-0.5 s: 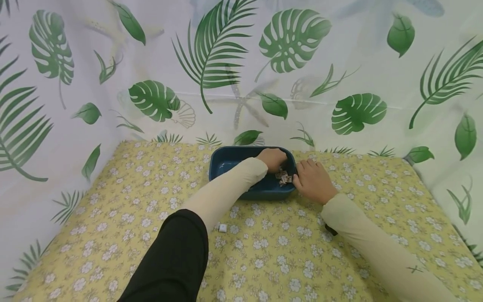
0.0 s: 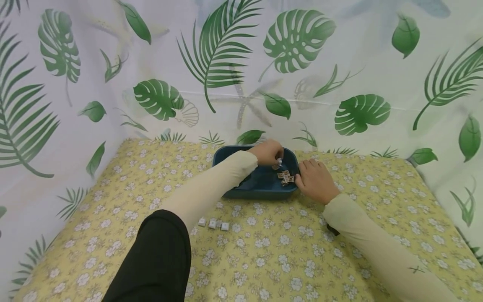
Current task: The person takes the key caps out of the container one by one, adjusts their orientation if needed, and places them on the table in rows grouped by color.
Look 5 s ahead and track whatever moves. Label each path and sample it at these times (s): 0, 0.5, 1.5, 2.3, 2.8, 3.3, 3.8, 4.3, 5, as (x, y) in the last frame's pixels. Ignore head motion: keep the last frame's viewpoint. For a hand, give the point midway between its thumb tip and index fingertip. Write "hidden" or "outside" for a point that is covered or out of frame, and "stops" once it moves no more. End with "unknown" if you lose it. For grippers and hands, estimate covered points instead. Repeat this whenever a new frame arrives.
white keycap: (279, 160) (267, 159) (246, 178) (241, 204) (238, 223) stops
left hand: (285, 162) (274, 159) (255, 181) (252, 203) (248, 219) (245, 222) (247, 222) (244, 217) (262, 162)

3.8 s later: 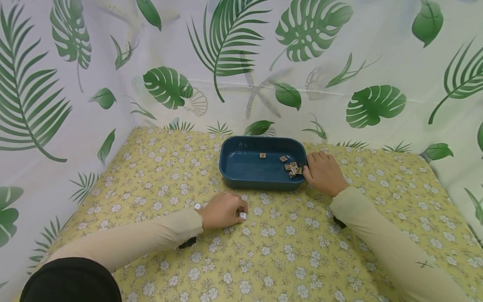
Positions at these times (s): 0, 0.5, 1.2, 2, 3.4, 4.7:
white keycap: hidden hidden hidden hidden (284, 156) (246, 174)
left hand: (253, 213) (251, 208) (270, 154) (298, 160) (291, 157) (257, 175)

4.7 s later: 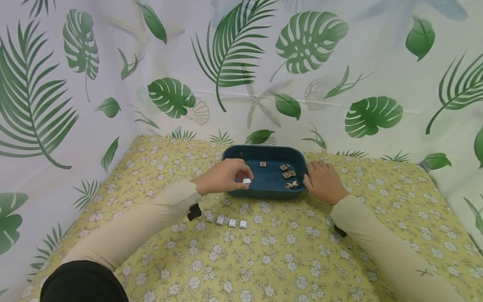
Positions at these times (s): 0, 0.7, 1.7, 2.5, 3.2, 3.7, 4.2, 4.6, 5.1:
white keycap: (247, 181) (248, 193) (268, 214) (261, 222) (258, 225) (258, 225) stops
left hand: (257, 182) (257, 194) (277, 214) (269, 219) (268, 217) (265, 219) (262, 221) (263, 221) (273, 193)

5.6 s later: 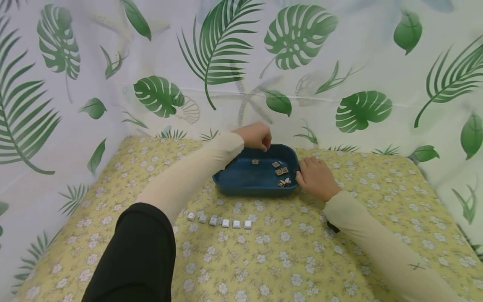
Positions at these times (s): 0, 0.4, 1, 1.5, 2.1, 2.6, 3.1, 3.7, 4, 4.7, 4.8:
tan keycap: (255, 162) (257, 161) (260, 159) (263, 158) (240, 180) (225, 197) (207, 212) (197, 227) (190, 229) (184, 226) (185, 226)
left hand: (272, 152) (265, 161) (267, 162) (273, 160) (251, 182) (238, 197) (222, 211) (212, 224) (206, 227) (200, 222) (201, 221)

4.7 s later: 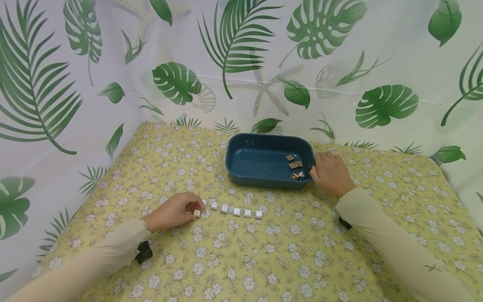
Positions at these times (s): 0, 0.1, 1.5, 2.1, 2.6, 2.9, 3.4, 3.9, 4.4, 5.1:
tan keycap: (290, 157) (290, 157) (290, 157) (290, 157) hidden hidden hidden (281, 153) (262, 171) (241, 190)
left hand: (212, 210) (213, 210) (263, 157) (292, 152) (297, 157) (299, 156) (294, 149) (289, 156) (273, 172) (251, 190)

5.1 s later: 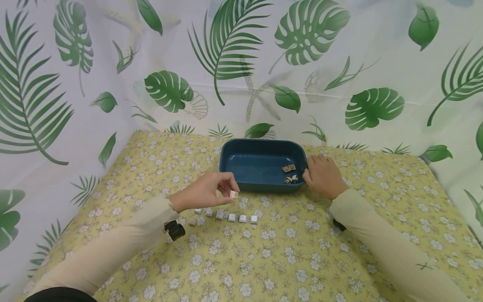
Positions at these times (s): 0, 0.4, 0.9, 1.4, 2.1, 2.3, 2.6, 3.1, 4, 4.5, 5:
tan keycap: (234, 195) (230, 206) (221, 215) (211, 212) (205, 221) (203, 221) (202, 223) (202, 222) (202, 223) (202, 223) hidden
left hand: (244, 194) (242, 206) (233, 213) (224, 210) (218, 218) (217, 217) (216, 219) (215, 219) (251, 180) (285, 159) (292, 162)

